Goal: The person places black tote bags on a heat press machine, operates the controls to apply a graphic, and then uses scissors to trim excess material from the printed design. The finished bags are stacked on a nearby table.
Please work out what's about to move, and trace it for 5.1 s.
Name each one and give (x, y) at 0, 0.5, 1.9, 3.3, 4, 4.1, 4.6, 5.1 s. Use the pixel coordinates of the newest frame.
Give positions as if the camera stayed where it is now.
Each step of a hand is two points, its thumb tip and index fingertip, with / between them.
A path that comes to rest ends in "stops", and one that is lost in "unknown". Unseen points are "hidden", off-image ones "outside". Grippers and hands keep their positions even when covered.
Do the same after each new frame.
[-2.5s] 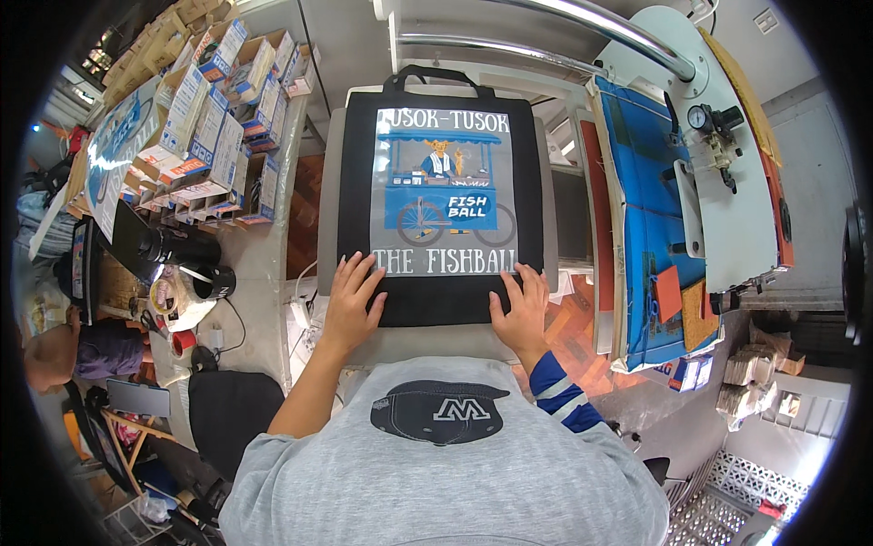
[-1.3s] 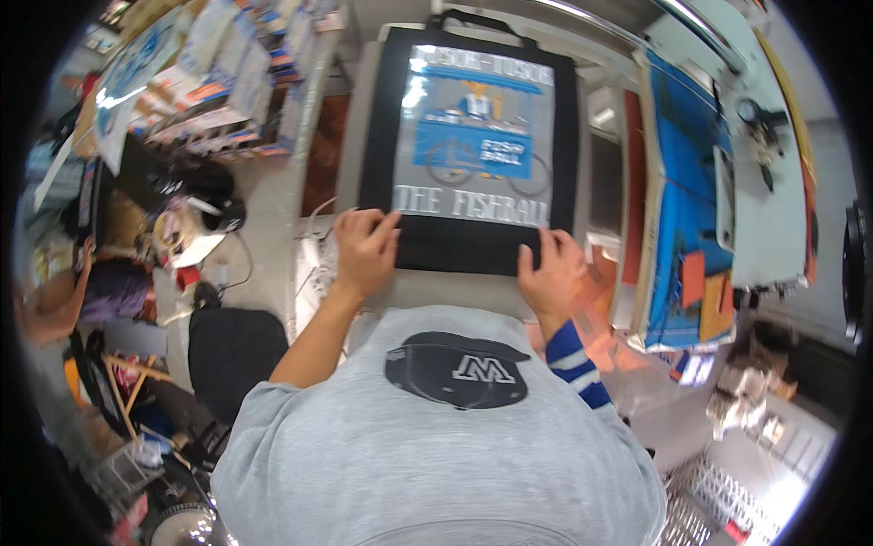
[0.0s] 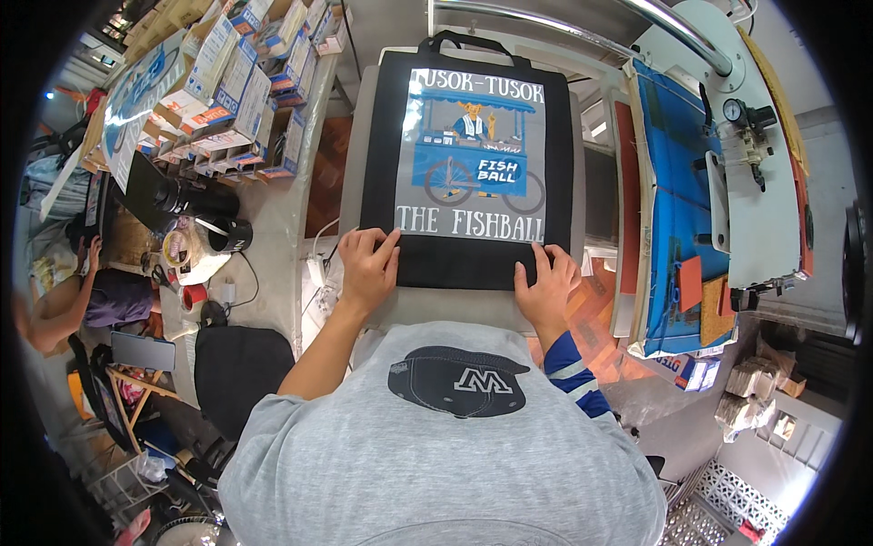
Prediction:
heat press head with blue platen and control box: (720, 205) (720, 205) (721, 202) (467, 179) (467, 203) stops
left hand: (395, 251)/(398, 231) (394, 251)/(398, 232) (396, 247)/(399, 230) (389, 358)/(390, 358) (409, 384)/(409, 385) (411, 384)/(411, 384) (435, 374)/(437, 372) (413, 375)/(411, 376)
right hand: (520, 268)/(535, 246) (520, 267)/(535, 246) (743, 274)/(740, 282) (472, 274)/(582, 236) (523, 345)/(557, 317) (521, 348)/(534, 331) (489, 307)/(488, 290) (484, 301)/(488, 285)

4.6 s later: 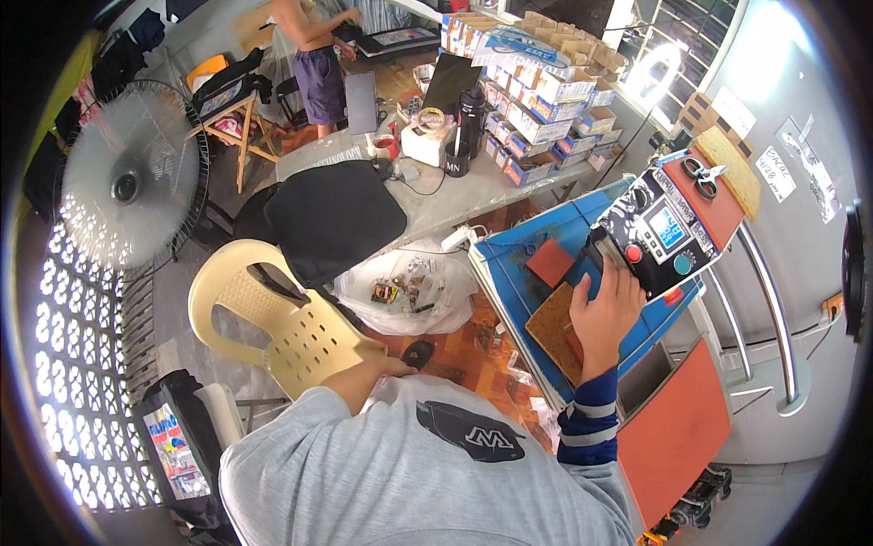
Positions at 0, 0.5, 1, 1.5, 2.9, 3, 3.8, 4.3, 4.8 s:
left hand: (422, 374)/(417, 380) (408, 357)/(401, 360) (364, 136)/(355, 127) (378, 98)/(347, 72) (372, 244)/(362, 227) (371, 244)/(361, 226) (391, 183)/(384, 186) (394, 132)/(380, 124) (395, 125)/(382, 118)

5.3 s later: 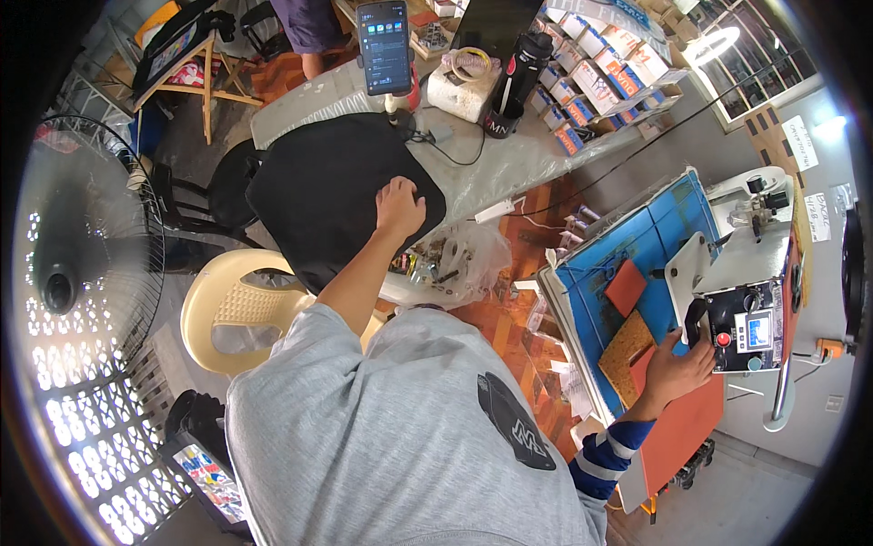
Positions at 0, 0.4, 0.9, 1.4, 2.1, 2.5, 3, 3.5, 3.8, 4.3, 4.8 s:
heat press head with blue platen and control box: (687, 289) (690, 286) (696, 285) (709, 275) (715, 276) (726, 315) (732, 388) (730, 420) stops
right hand: (684, 330)/(703, 325) (688, 333)/(706, 328) (691, 337)/(706, 331) (686, 337)/(704, 336) (697, 330)/(708, 334) (708, 375)/(711, 381) (721, 451)/(711, 457) (710, 465)/(707, 481) (690, 470)/(701, 489) stops

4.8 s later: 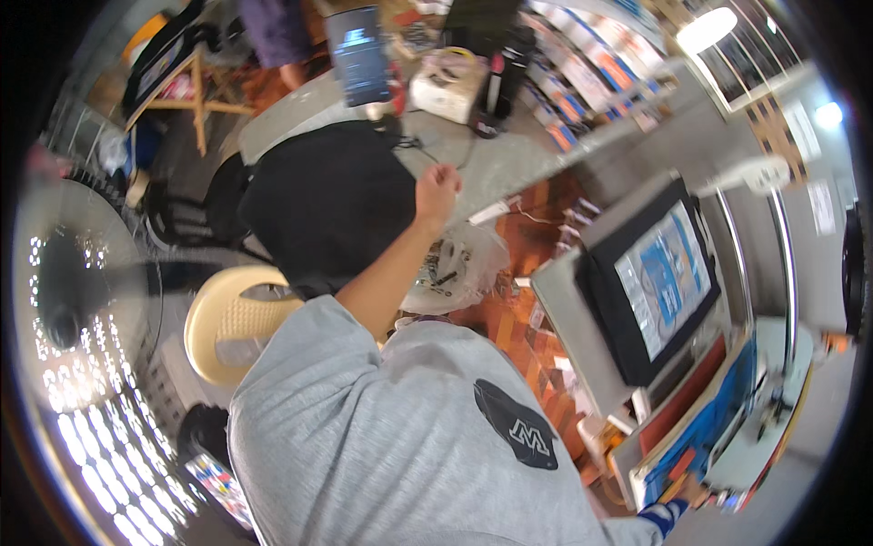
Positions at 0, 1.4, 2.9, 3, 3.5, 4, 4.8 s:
fishball graphic transfer sheet: (664, 278) hidden outside outside outside stops
black tote bag: (655, 281) (484, 524) outside outside outside outside outside
heat press head with blue platen and control box: (730, 420) hidden hidden hidden hidden hidden (722, 437)
left hand: (455, 168)/(457, 170) outside/(412, 534) outside outside outside/(322, 542) (394, 514)/(397, 508) (334, 424)/(321, 411)
right hand: (690, 476)/(696, 491) (603, 476)/(565, 455) outside outside (292, 537)/(287, 533) (345, 480)/(340, 476) (514, 406)/(518, 408)

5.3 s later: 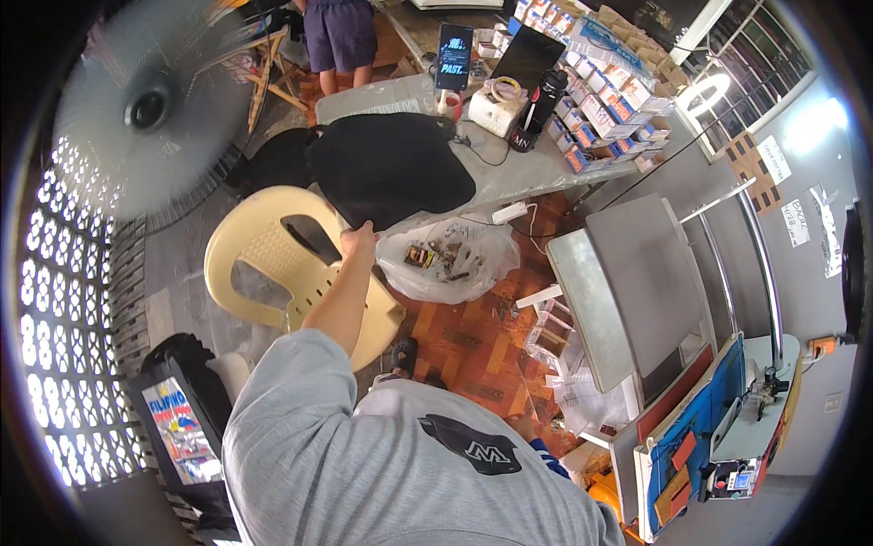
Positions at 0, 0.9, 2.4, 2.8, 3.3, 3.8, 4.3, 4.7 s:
black tote bag: (390, 167) (499, 151) (709, 243) (768, 201) (625, 285) (614, 288) (646, 270) (672, 310)
left hand: (368, 217)/(361, 221) (492, 59)/(494, 21) (739, 93)/(735, 81) (735, 74)/(739, 74) (569, 235)/(564, 229) (651, 206)/(649, 204) (652, 176)/(654, 174) (708, 197)/(717, 190)
right hand: (501, 415)/(503, 419) (561, 333)/(586, 319) (822, 294)/(825, 300) (819, 338)/(824, 332) (618, 379)/(619, 386) (681, 299)/(688, 302) (702, 324)/(703, 329) (745, 381)/(753, 376)

